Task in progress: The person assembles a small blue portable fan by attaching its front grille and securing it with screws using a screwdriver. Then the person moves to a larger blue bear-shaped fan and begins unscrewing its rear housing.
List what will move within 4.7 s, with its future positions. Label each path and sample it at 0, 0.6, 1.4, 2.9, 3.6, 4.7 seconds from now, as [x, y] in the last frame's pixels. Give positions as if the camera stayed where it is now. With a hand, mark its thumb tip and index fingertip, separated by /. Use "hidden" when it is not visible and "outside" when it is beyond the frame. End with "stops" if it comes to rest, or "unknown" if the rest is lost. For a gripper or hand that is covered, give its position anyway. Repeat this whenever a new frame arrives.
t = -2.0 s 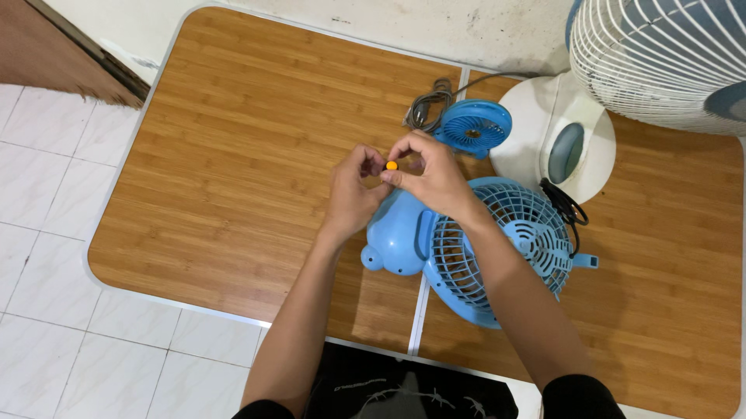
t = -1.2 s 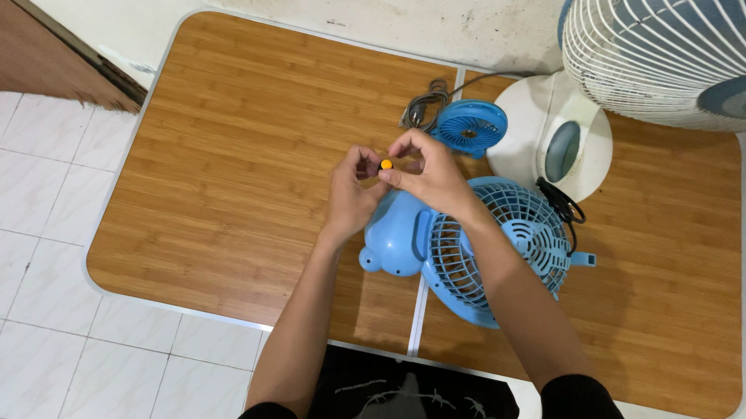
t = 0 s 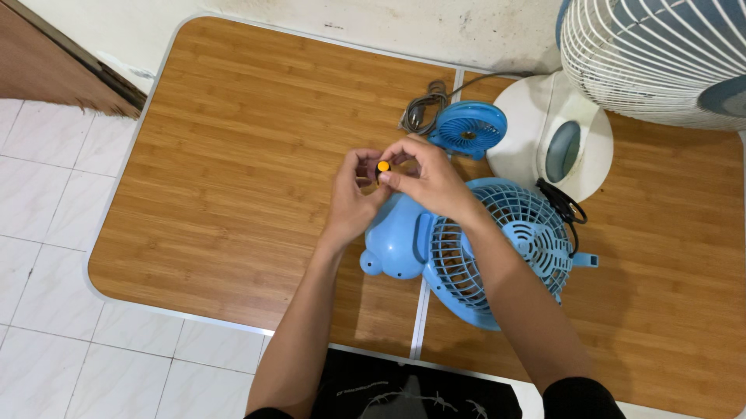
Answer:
left hand: [392, 182]/[379, 158] [395, 181]/[383, 167] [391, 182]/[383, 163] [385, 187]/[379, 173] [381, 198]/[383, 188] [360, 181]/[358, 174]
right hand: [381, 178]/[383, 163] [381, 179]/[389, 161] [379, 176]/[387, 158] [382, 189]/[381, 154] [399, 170]/[382, 151] [389, 165]/[386, 145]

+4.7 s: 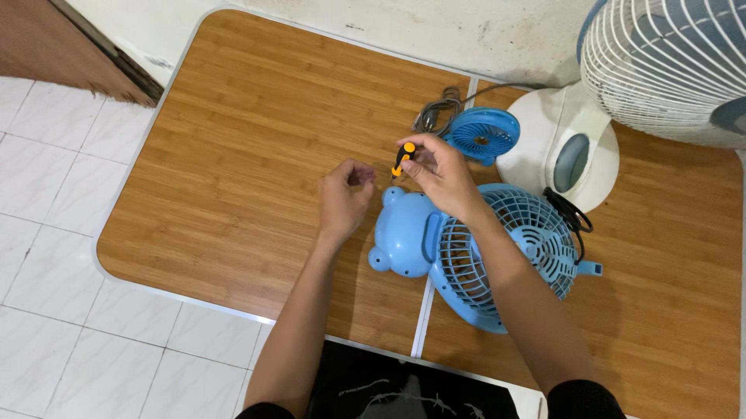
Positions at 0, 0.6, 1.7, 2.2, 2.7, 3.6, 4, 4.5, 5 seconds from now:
black and orange screwdriver: [402, 161] [388, 159] [405, 159] [458, 164] [459, 177] [400, 198] [396, 200] [393, 203] [399, 200]
blue bear-shaped fan: [487, 251] [487, 251] [487, 251] [492, 258] [502, 244] [502, 242] [497, 238] stops
small dark screw: [365, 182] [316, 182] hidden [355, 183] stops
left hand: [371, 179]/[370, 172] [329, 186]/[334, 177] [336, 201]/[334, 185] [432, 239]/[421, 202] [448, 218]/[437, 182] [399, 212]/[406, 179] [394, 211]/[401, 185] [390, 213]/[396, 191] [401, 212]/[390, 193]
right hand: [402, 164]/[400, 145] [394, 168]/[390, 145] [409, 164]/[407, 143] [467, 169]/[460, 151] [464, 177]/[459, 160] [400, 210]/[402, 191] [393, 218]/[397, 195] [393, 218]/[396, 201] [393, 210]/[398, 191]

